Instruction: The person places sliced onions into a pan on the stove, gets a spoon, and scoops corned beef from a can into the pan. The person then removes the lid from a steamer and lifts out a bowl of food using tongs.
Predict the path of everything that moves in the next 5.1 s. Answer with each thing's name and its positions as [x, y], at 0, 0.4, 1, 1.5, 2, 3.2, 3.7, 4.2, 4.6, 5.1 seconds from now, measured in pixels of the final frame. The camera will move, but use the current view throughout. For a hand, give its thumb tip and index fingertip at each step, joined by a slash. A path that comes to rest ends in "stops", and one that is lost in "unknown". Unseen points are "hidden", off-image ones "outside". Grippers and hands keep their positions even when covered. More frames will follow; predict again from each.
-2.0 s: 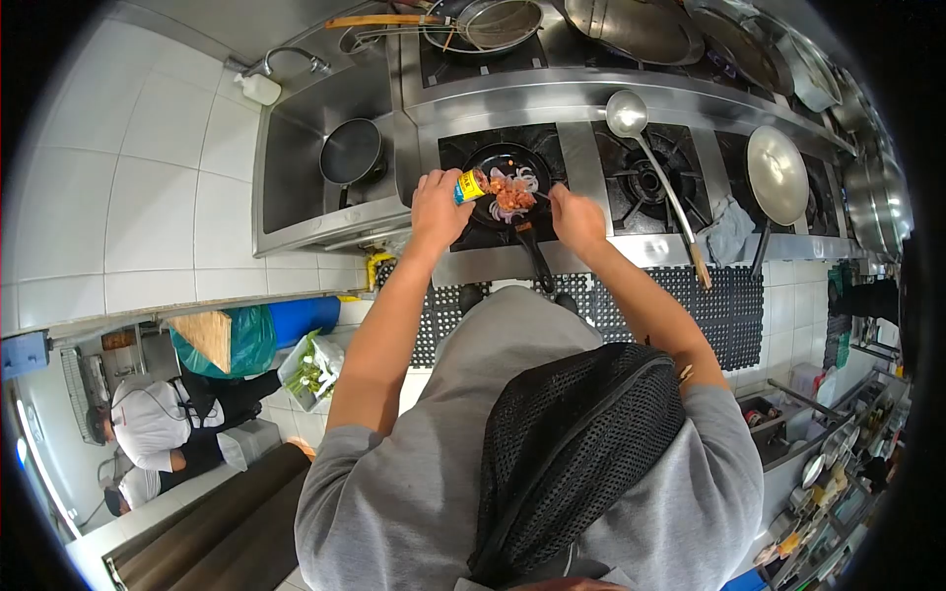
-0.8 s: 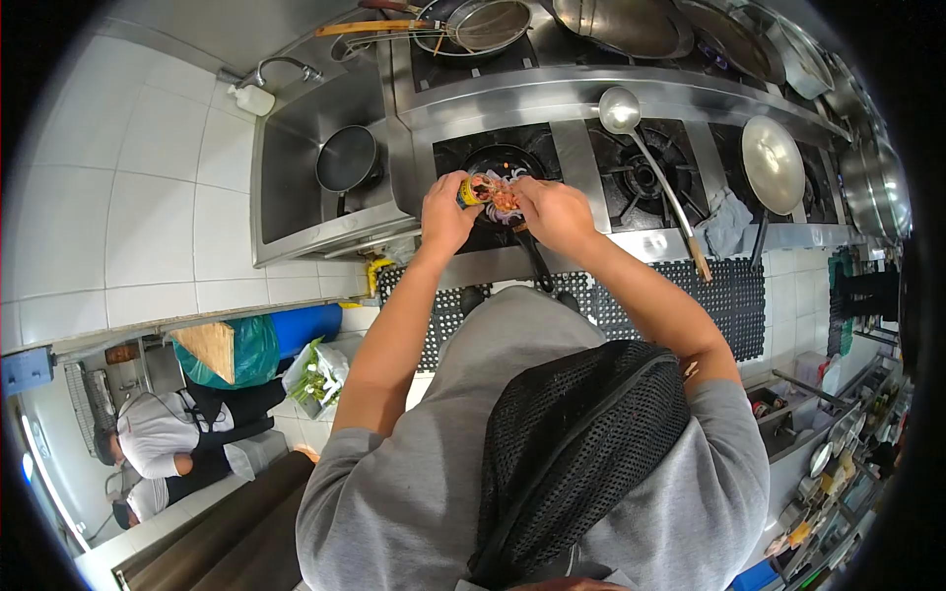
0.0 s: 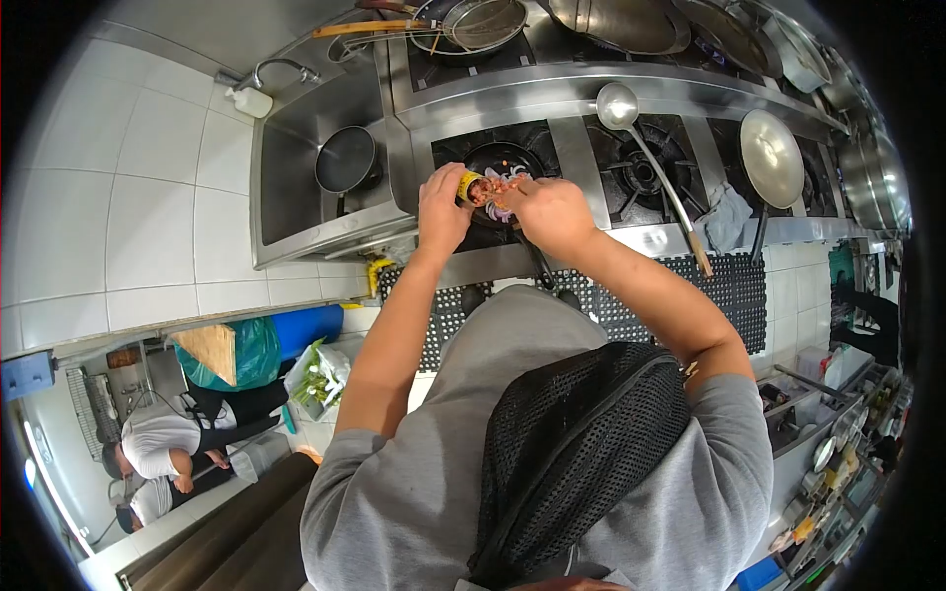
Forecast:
yellow and blue corned beef can: [471, 188] [471, 186] [489, 184] [487, 184] [468, 183] [480, 181] [448, 191] [442, 192] [447, 197] [442, 205]
small metal spoon: [489, 194] [489, 190] [514, 190] [529, 191] [534, 184] [517, 195] [532, 187] [532, 174] [540, 186] [541, 185]
left hand: [469, 199]/[464, 169] [464, 200]/[463, 167] [475, 183]/[489, 168] [471, 187]/[484, 170] [468, 201]/[460, 172] [465, 191]/[468, 165] [462, 200]/[441, 177] [466, 198]/[439, 180] [470, 200]/[453, 188] [461, 205]/[444, 197]
right hand: [522, 211]/[518, 204] [520, 210]/[515, 202] [520, 185]/[518, 180] [544, 193]/[544, 192] [553, 190]/[552, 187] [536, 200]/[535, 207] [548, 193]/[548, 192] [553, 188]/[556, 188] [559, 199]/[562, 200] [561, 199]/[564, 199]

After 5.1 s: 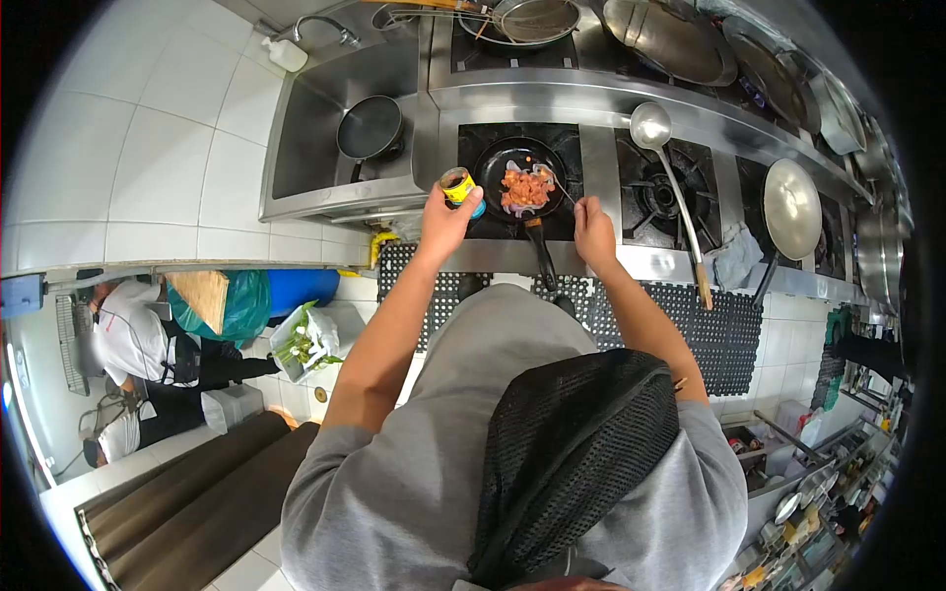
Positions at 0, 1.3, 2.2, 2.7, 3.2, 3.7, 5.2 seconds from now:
yellow and blue corned beef can: [460, 189] [470, 175] [466, 167] [466, 165] [462, 163] [468, 170] [475, 167]
small metal spoon: [562, 188] [498, 177] [483, 173] [489, 177] [488, 186] stops
left hand: [479, 192]/[463, 181] [492, 186]/[465, 159] [481, 178]/[463, 146] [479, 176]/[466, 138] [474, 173]/[452, 133] [474, 186]/[462, 141] [492, 181]/[476, 149]
right hand: [579, 206]/[581, 206] [524, 205]/[519, 187] [508, 209]/[506, 196] [524, 217]/[516, 200] [522, 199]/[519, 191] [514, 211]/[514, 203] [517, 212]/[517, 200]

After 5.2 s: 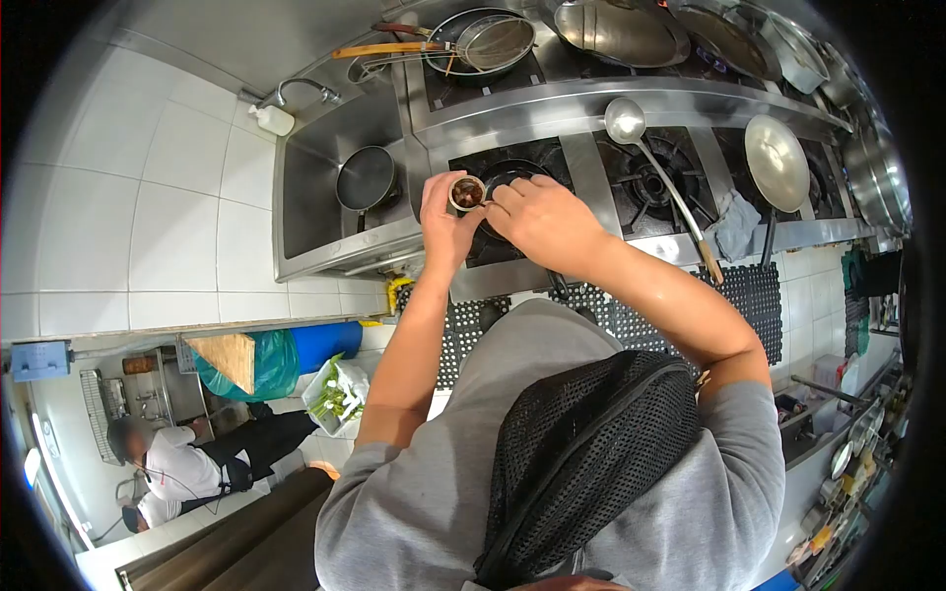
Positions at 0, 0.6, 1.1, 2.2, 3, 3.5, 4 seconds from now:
yellow and blue corned beef can: [467, 194] [474, 193] [476, 197] [473, 190] [492, 192] [502, 187] [467, 188]
small metal spoon: [483, 204] [491, 204] [492, 209] [506, 186] [521, 186] [536, 182] [534, 172]
left hand: [485, 204]/[464, 176] [494, 206]/[474, 174] [487, 213]/[473, 176] [474, 210]/[472, 175] [476, 193]/[499, 174] [488, 183]/[508, 172] [473, 200]/[465, 172]
right hand: [511, 224]/[508, 214] [518, 224]/[515, 215] [522, 234]/[512, 217] [533, 217]/[530, 201] [554, 188]/[542, 178] [560, 178]/[552, 174] [571, 183]/[565, 184]

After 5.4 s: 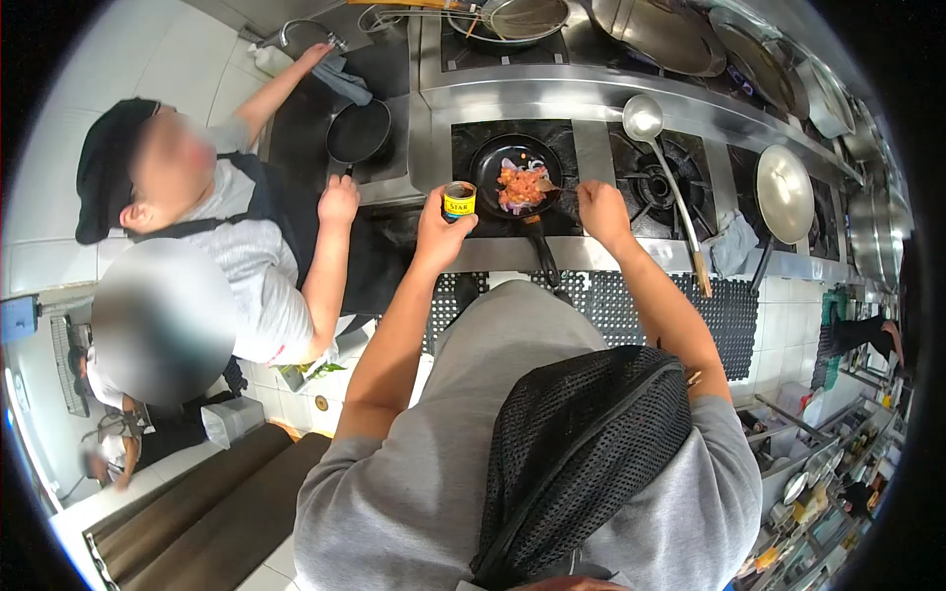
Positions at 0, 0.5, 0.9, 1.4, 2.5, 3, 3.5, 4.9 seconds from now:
yellow and blue corned beef can: [458, 201] [455, 206] [459, 205] [454, 206] [458, 204] [457, 198] [480, 167] [497, 162]
small metal spoon: [559, 188] [562, 184] [549, 181] [557, 178] [558, 183] [547, 169] [503, 173] [544, 183]
left hand: [472, 217]/[458, 190] [470, 222]/[456, 194] [473, 221]/[458, 193] [467, 222]/[454, 196] [471, 221]/[454, 192] [469, 215]/[455, 181] [481, 183]/[479, 146] [489, 174]/[507, 146]
right hand: [581, 188]/[580, 193] [586, 186]/[585, 188] [577, 184]/[574, 186] [581, 181]/[579, 180] [577, 183]/[577, 185] [583, 178]/[579, 178] [530, 196]/[526, 186] [569, 190]/[562, 189]

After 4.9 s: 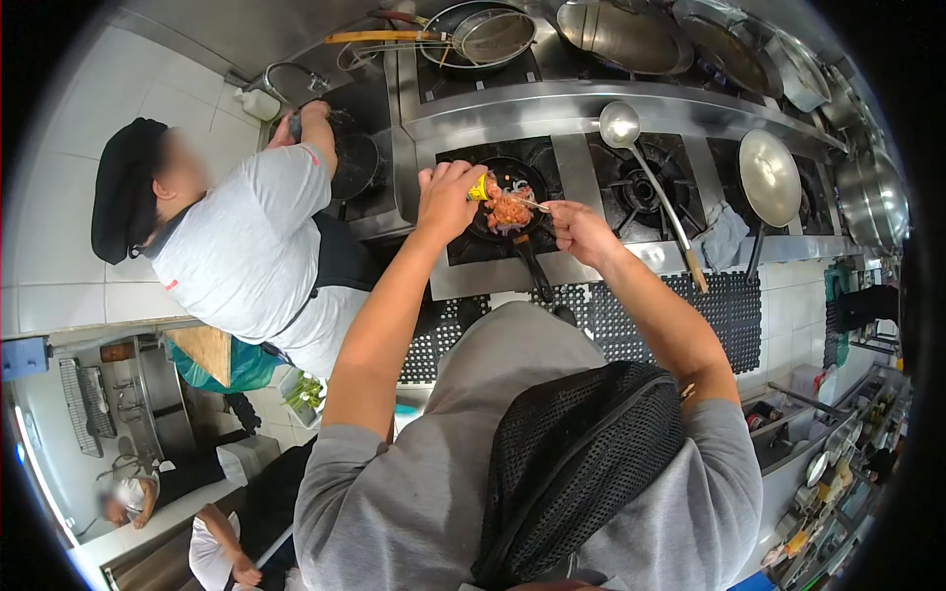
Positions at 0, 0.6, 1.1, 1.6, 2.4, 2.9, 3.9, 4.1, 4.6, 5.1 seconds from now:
yellow and blue corned beef can: [479, 188] [460, 207] [468, 201] [477, 203] [483, 207] [465, 194] [483, 201] [486, 201] [497, 193] [503, 196]
small metal spoon: [526, 202] [534, 198] [508, 200] [494, 203] [506, 198] [512, 195] [521, 204] [522, 204] stops
left hand: [472, 200]/[487, 171] [475, 221]/[455, 195] [471, 212]/[465, 182] [482, 219]/[479, 186] [476, 221]/[492, 193] [466, 213]/[467, 180] [474, 212]/[491, 186] [473, 205]/[495, 185] [492, 206]/[506, 179] [490, 198]/[512, 183]
right hand: [551, 206]/[544, 206] [553, 207]/[548, 201] [544, 217]/[535, 204] [515, 223]/[512, 212] [516, 214]/[514, 202] [549, 197]/[540, 199] [536, 215]/[527, 204] [548, 208]/[540, 200] stops

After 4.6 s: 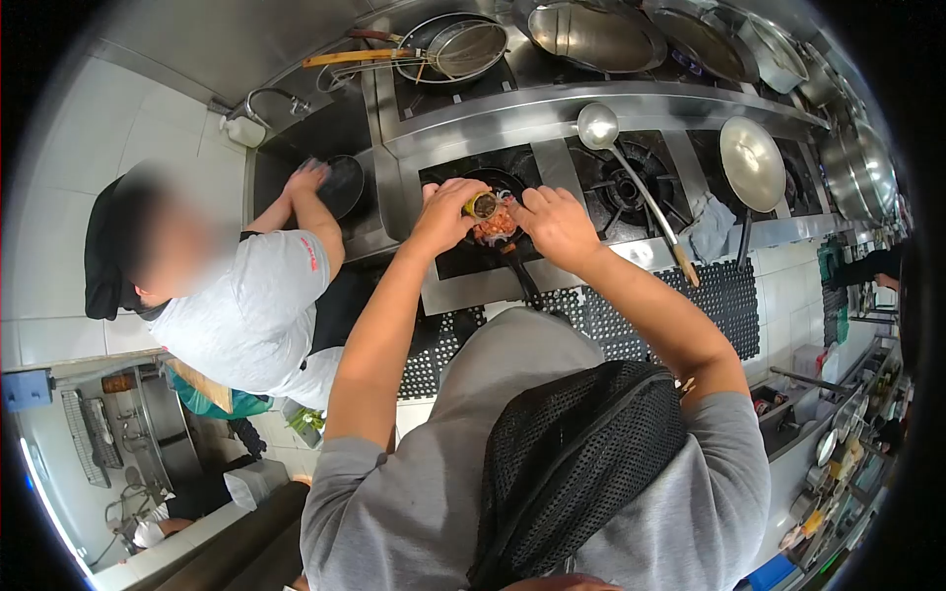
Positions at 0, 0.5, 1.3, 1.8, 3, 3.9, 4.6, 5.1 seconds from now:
yellow and blue corned beef can: [479, 205] [485, 208] [475, 206] [479, 217] [465, 225] [464, 211] [465, 225] [457, 223]
small metal spoon: [503, 204] [507, 208] [515, 229] [521, 250] [561, 241] [500, 216] [508, 233] [523, 227]
left hand: [475, 219]/[486, 191] [472, 211]/[493, 194] [467, 216]/[481, 193] [475, 229]/[480, 202] [467, 241]/[463, 210] [458, 226]/[467, 197] [473, 244]/[457, 213] [460, 240]/[457, 209]
right hand: [527, 225]/[521, 216] [531, 219]/[522, 212] [536, 234]/[528, 224] [541, 256]/[544, 248] [570, 281]/[575, 284] [524, 241]/[516, 226] [539, 246]/[534, 235] [537, 237]/[540, 232]

